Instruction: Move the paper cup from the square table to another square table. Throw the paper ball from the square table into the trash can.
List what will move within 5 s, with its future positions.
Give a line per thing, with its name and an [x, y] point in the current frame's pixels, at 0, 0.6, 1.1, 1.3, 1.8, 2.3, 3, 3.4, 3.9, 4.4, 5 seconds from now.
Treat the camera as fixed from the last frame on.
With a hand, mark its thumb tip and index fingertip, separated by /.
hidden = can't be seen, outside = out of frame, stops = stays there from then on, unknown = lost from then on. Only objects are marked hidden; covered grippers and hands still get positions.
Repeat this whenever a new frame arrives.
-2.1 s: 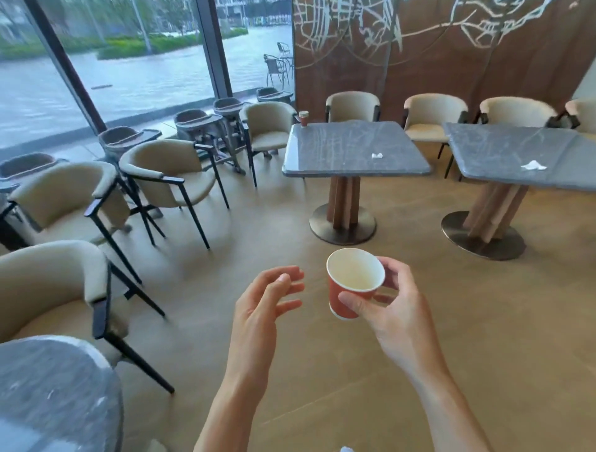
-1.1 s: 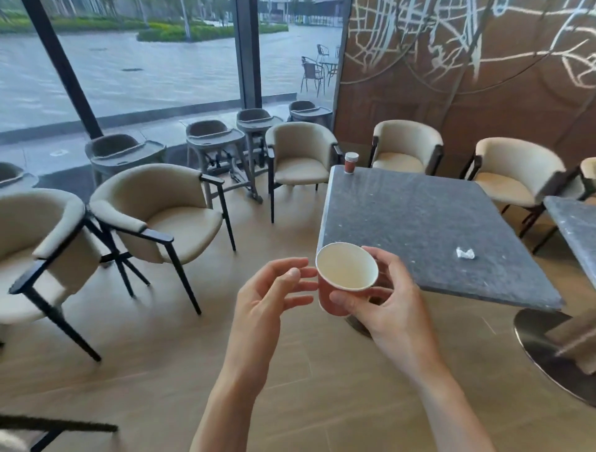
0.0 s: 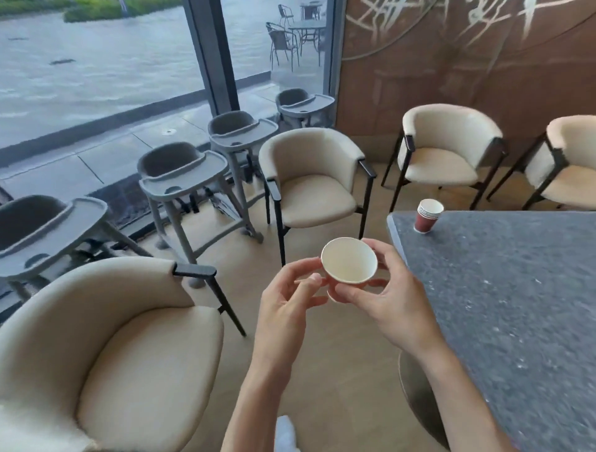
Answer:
red paper cup: [347, 267] [423, 177] [447, 181] [440, 192] [434, 209] stops
left hand: [318, 277]/[328, 263] [375, 156]/[387, 154] [420, 155]/[429, 154] [429, 166]/[437, 167] [433, 188]/[440, 191] [450, 181]/[454, 186] [527, 321]/[538, 337] outside outside outside outside
right hand: [333, 290]/[358, 242] [409, 181]/[435, 166] [432, 179]/[461, 179] [427, 188]/[453, 192] [421, 207]/[447, 212] [441, 211]/[463, 224] [512, 412]/[538, 438] outside unknown

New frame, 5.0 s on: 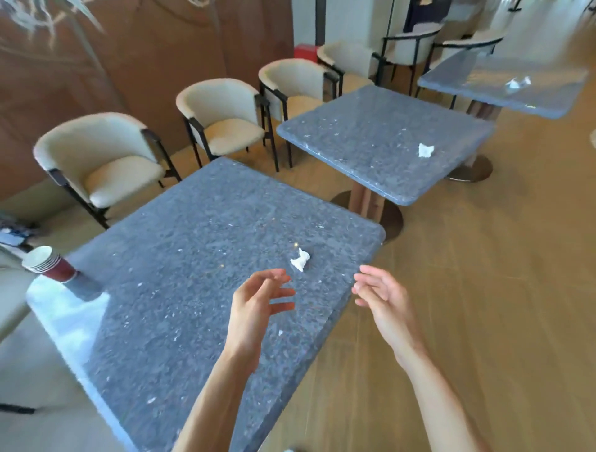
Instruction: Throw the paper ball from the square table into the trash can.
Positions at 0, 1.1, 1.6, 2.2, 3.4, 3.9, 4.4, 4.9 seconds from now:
crumpled white paper ball: [300, 260] [301, 267] [376, 233] outside hidden hidden hidden hidden
left hand: [276, 281]/[287, 278] [292, 257]/[298, 256] [365, 224]/[375, 225] outside unknown
right hand: [356, 287]/[356, 270] [300, 264]/[299, 264] [375, 233]/[372, 229] outside unknown

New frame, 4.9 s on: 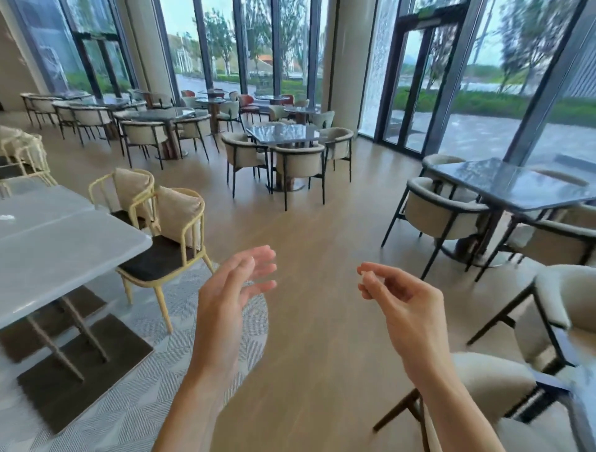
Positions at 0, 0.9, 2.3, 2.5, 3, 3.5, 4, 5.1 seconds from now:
crumpled white paper ball: [386, 242] [317, 128] [211, 93] [203, 82] [184, 82] [158, 83] [143, 78] [100, 82]
left hand: [248, 263]/[273, 253] [291, 125]/[298, 125] [202, 92]/[205, 92] [196, 80]/[199, 79] [176, 81]/[179, 80] [148, 82]/[151, 81] [134, 78]/[137, 77] [90, 80]/[91, 80]
right hand: [368, 277]/[363, 268] [318, 127]/[316, 125] [213, 93]/[211, 94] [204, 82]/[202, 83] [185, 82]/[184, 82] [157, 83]/[156, 82] [143, 77]/[143, 79] [100, 82]/[99, 83]

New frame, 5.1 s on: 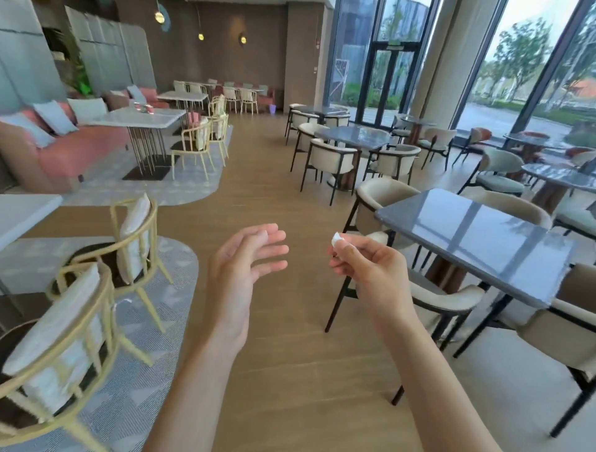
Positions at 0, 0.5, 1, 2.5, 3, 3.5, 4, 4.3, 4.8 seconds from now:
crumpled white paper ball: [336, 240] [290, 173] [274, 133] [276, 112] [274, 103] [272, 97] [269, 98] [268, 91] [272, 91]
left hand: [262, 236]/[278, 231] [251, 172]/[261, 171] [245, 129]/[250, 128] [264, 107]/[266, 108] [263, 97]/[266, 98] [263, 95]/[265, 95] [261, 95]/[263, 96] [260, 90]/[262, 90] [266, 89]/[268, 90]
right hand: [337, 241]/[331, 245] [291, 172]/[287, 177] [275, 133]/[273, 135] [276, 111]/[275, 113] [274, 103]/[274, 104] [272, 97]/[271, 97] [269, 98]/[269, 98] [268, 91]/[268, 91] [272, 92]/[272, 92]

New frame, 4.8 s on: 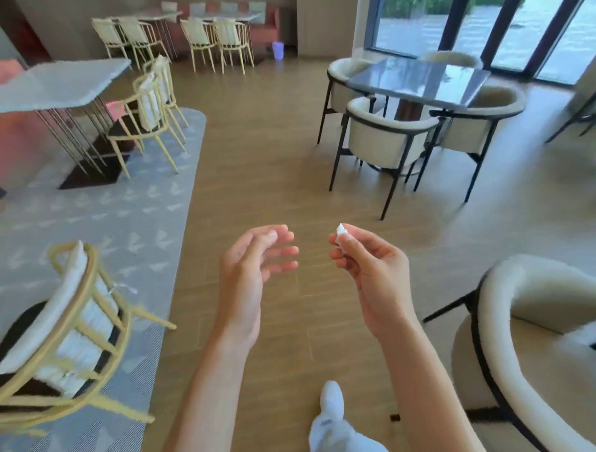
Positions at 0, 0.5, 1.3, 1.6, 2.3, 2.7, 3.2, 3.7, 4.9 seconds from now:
crumpled white paper ball: [341, 231] [322, 107] [276, 50] [266, 31] [250, 15] [243, 13] outside outside outside
left hand: [272, 237]/[289, 234] [273, 97]/[283, 98] [252, 43]/[258, 45] [249, 22]/[254, 24] [233, 9]/[237, 9] [235, 11]/[237, 11] outside outside outside
right hand: [341, 234]/[336, 233] [323, 106]/[319, 107] [275, 48]/[274, 50] [267, 31]/[266, 32] [250, 15]/[249, 15] [244, 12]/[243, 15] outside/[231, 1] outside outside

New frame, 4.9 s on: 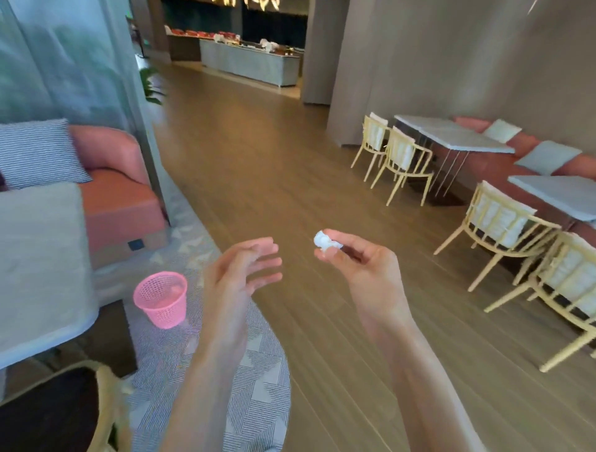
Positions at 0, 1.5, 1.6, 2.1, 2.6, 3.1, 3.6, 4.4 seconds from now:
crumpled white paper ball: [325, 240] hidden hidden [156, 246] [166, 270] [157, 272] [157, 272] hidden
left hand: [260, 245]/[271, 245] [163, 193]/[160, 193] [159, 199]/[155, 198] [160, 245]/[155, 243] [169, 269]/[166, 267] [149, 266]/[145, 264] [68, 187]/[64, 180] [121, 145]/[105, 153]
right hand: [324, 250]/[323, 232] [160, 192]/[159, 195] [157, 200]/[154, 202] [159, 248]/[156, 247] [166, 271]/[166, 272] [149, 259]/[144, 263] [68, 187]/[64, 186] [78, 146]/[82, 147]

